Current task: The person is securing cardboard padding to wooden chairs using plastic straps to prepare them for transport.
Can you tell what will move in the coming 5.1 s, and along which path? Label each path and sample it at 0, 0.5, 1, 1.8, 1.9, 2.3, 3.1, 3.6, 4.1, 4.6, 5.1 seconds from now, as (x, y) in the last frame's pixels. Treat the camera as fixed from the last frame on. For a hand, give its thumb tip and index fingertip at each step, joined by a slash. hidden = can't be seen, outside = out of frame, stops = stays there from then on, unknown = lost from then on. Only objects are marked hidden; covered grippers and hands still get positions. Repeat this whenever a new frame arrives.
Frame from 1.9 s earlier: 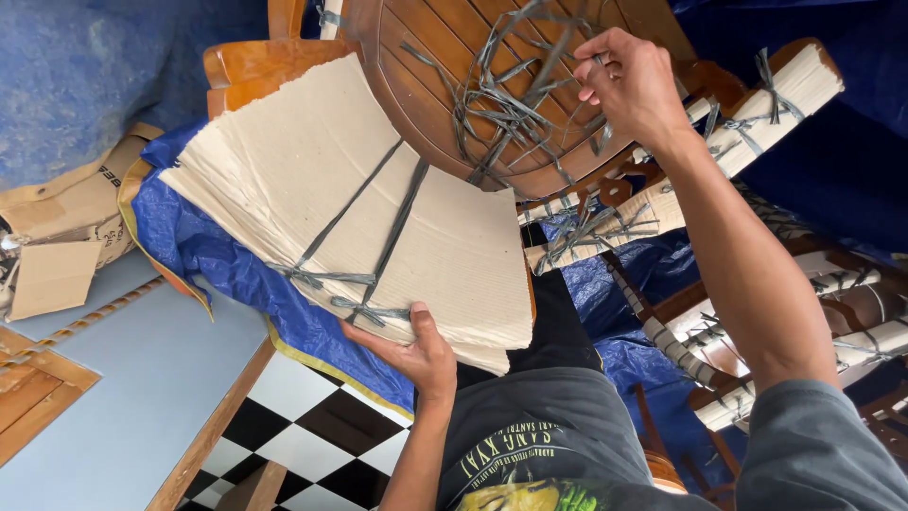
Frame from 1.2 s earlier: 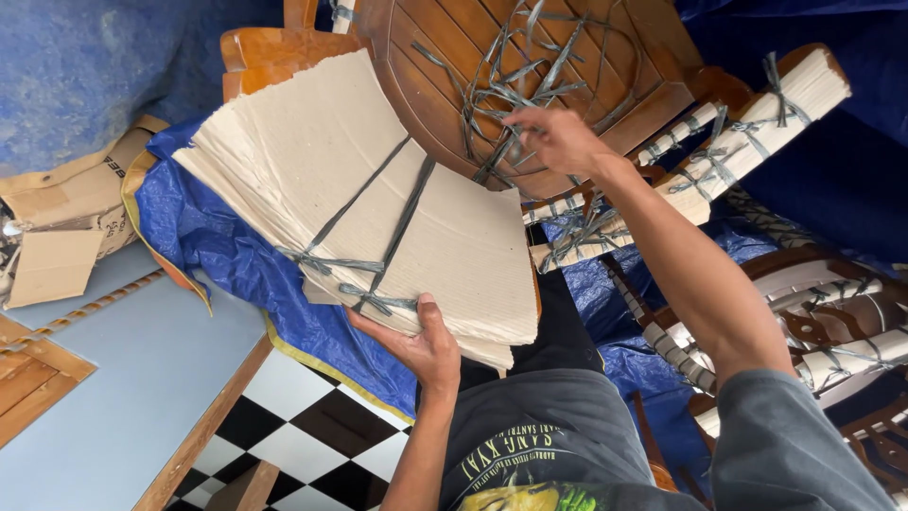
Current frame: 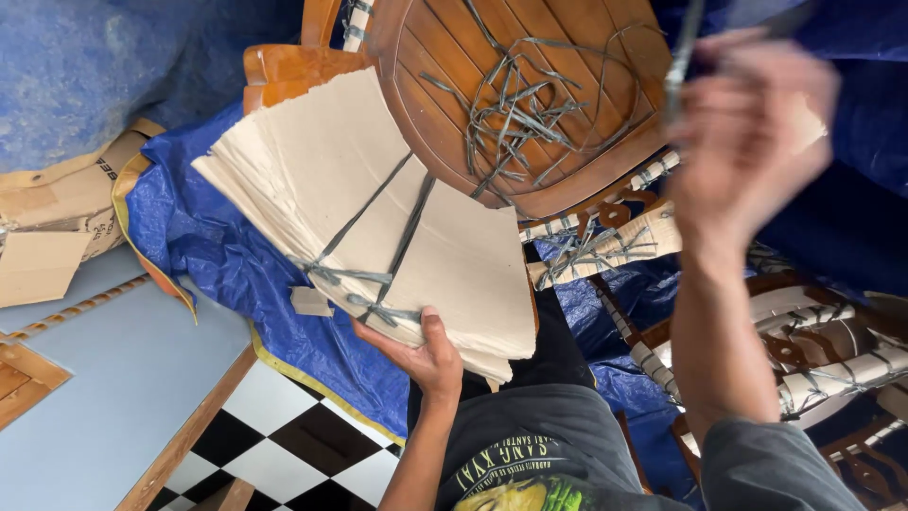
gray plastic strap: (681, 64) (460, 144) (469, 163) (464, 148) (459, 145) (485, 197) (488, 227) (472, 279) (462, 315) (480, 314) (471, 307)
left hand: (431, 310)/(355, 304) (361, 311)/(374, 273) (370, 272)/(374, 247) (321, 281)/(322, 262) (342, 279)/(341, 261) (415, 274)/(410, 258) (410, 311)/(406, 299) (450, 331)/(447, 322) (457, 328)/(443, 332) (475, 343)/(467, 345) (460, 324)/(461, 315)
right hand: (739, 109)/(744, 85) (486, 186)/(482, 184) (481, 200)/(484, 199) (484, 210)/(474, 210) (484, 207)/(477, 207) (497, 204)/(493, 202) (509, 234)/(506, 233) (500, 282)/(490, 279) (469, 312)/(465, 298) (475, 310)/(474, 301) (473, 322)/(470, 315)

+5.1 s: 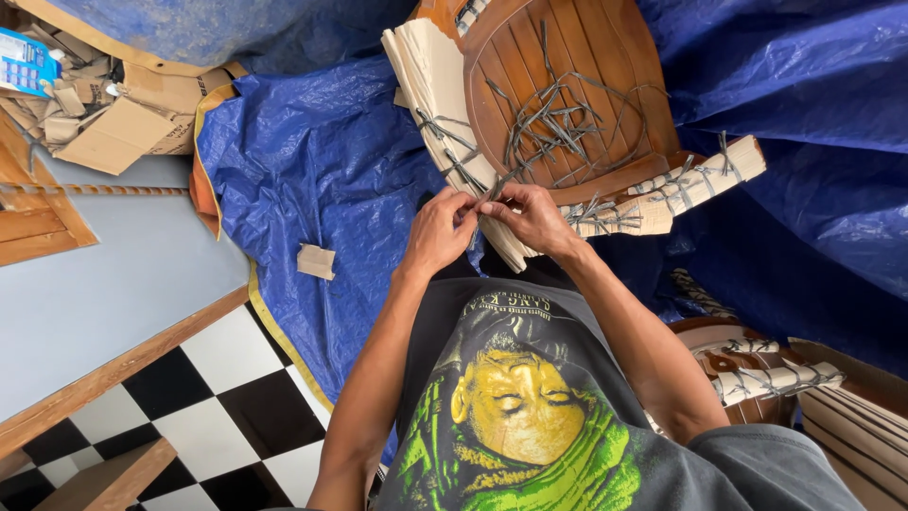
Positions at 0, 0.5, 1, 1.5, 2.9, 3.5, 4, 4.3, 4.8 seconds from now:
gray plastic strap: (485, 199) (483, 207) (477, 206) (487, 198) (503, 201) (498, 205) (508, 195) (508, 187) (515, 193)
left hand: (474, 210)/(475, 207) (471, 199)/(467, 214) (462, 201)/(465, 204) (450, 198)/(456, 199) (475, 200)/(477, 214) (473, 196)/(476, 209) (475, 193)/(477, 207) (489, 194)/(488, 204) (519, 183)/(513, 185)
right hand: (484, 208)/(481, 209) (494, 220)/(482, 204) (483, 210)/(484, 200) (509, 190)/(505, 190) (535, 166)/(525, 184) (509, 203)/(515, 196) (513, 195)/(518, 195) (512, 192)/(515, 196) (506, 192)/(504, 191)

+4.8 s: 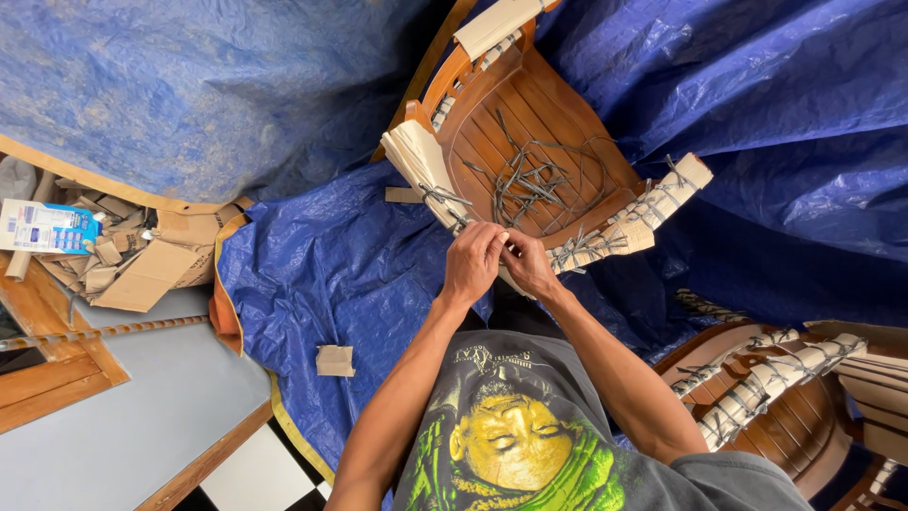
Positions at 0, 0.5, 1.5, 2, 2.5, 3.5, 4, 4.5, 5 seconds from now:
gray plastic strap: (504, 241) (498, 239) (493, 245) (489, 248) (490, 253) (497, 240) (497, 246) (495, 250) (485, 227)
left hand: (505, 232)/(500, 235) (501, 234)/(493, 231) (488, 252)/(490, 241) (487, 254)/(488, 244) (484, 254)/(488, 246) (489, 238)/(492, 231) (483, 240)/(479, 237) (481, 241)/(477, 237) (490, 264)/(478, 236)
right hand: (496, 243)/(493, 242) (494, 243)/(495, 246) (497, 240)/(498, 252) (499, 244)/(504, 254) (499, 247)/(501, 252) (497, 240)/(504, 233) (501, 251)/(506, 246) (510, 256)/(514, 252) (575, 203)/(578, 203)

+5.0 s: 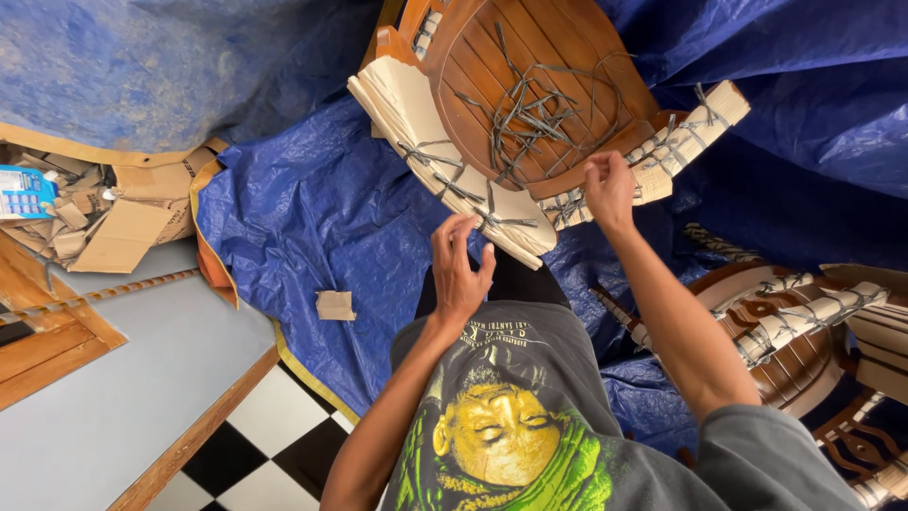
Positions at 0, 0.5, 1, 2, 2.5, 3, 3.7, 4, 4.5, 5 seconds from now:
gray plastic strap: hidden (503, 164) (513, 95) (709, 7) (689, 40) (521, 92) (460, 111) (468, 122) (462, 120) (493, 150)
left hand: (490, 246)/(476, 216) (497, 254)/(469, 229) (496, 270)/(464, 248) (495, 271)/(462, 248) (495, 262)/(462, 239) (429, 223)/(405, 212) (379, 178)/(382, 177) (347, 187)/(356, 186) (385, 177)/(396, 174) (371, 203)/(383, 196)
right hand: (588, 162)/(591, 161) (499, 178)/(503, 180) (513, 100)/(512, 99) (696, 25)/(692, 40) (710, 25)/(699, 36) (528, 99)/(522, 99) (466, 143)/(464, 143) (473, 157)/(461, 150) (467, 137)/(464, 136) (492, 131)/(481, 121)

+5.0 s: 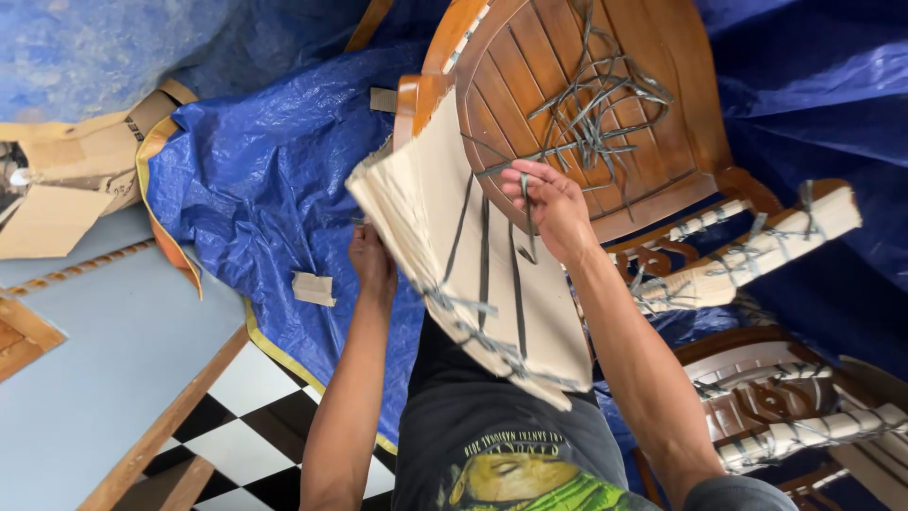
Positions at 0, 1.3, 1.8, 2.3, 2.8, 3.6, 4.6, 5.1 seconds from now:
gray plastic strap: (522, 192) (422, 197) (406, 241) (399, 230) (399, 249) (427, 231) (465, 206) (465, 210)
left hand: (368, 222)/(382, 213) (373, 263)/(366, 246) (410, 265)/(391, 262) (408, 242)/(391, 240) (348, 215)/(369, 192) (415, 219)/(415, 205) (384, 195)/(394, 198) (394, 199)/(404, 206)
right hand: (529, 185)/(517, 166) (479, 200)/(467, 194) (413, 239)/(413, 224) (407, 248)/(409, 233) (410, 246)/(419, 246) (440, 247)/(442, 240) (510, 205)/(501, 209) (470, 247)/(469, 234)

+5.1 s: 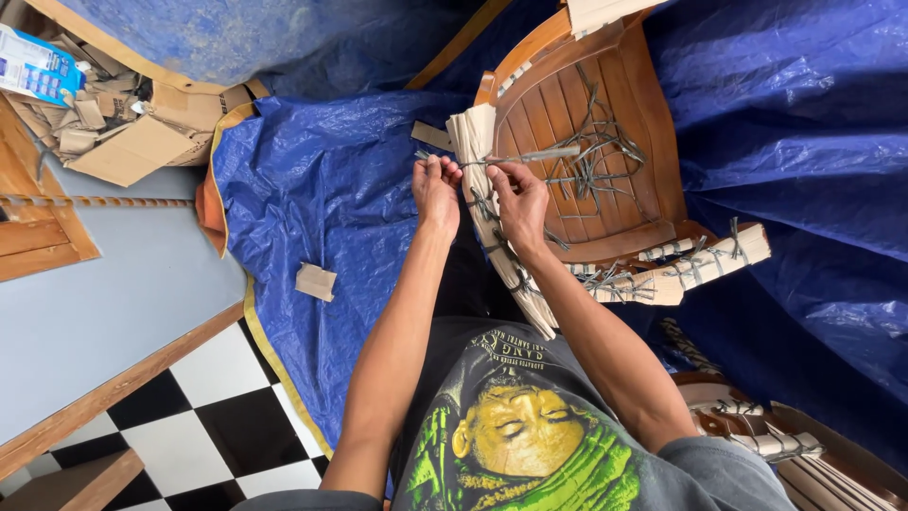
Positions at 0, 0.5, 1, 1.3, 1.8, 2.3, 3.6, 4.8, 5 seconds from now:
gray plastic strap: (485, 160) (473, 161) (468, 144) (468, 149) (469, 160) (470, 156) (479, 159) (477, 145) (477, 145)
left hand: (431, 154)/(436, 161) (431, 156)/(437, 163) (467, 138)/(463, 142) (458, 145)/(461, 142) (466, 160)/(466, 151) (474, 158)/(468, 152) (468, 146)/(463, 142) (443, 206)/(445, 204) (439, 255)/(441, 253)
right hand: (490, 169)/(489, 166) (485, 150)/(485, 157) (467, 158)/(470, 157) (469, 155)/(472, 161) (474, 165)/(475, 157) (481, 162)/(478, 148) (487, 169)/(492, 163) (551, 232)/(553, 234) (578, 240)/(577, 239)

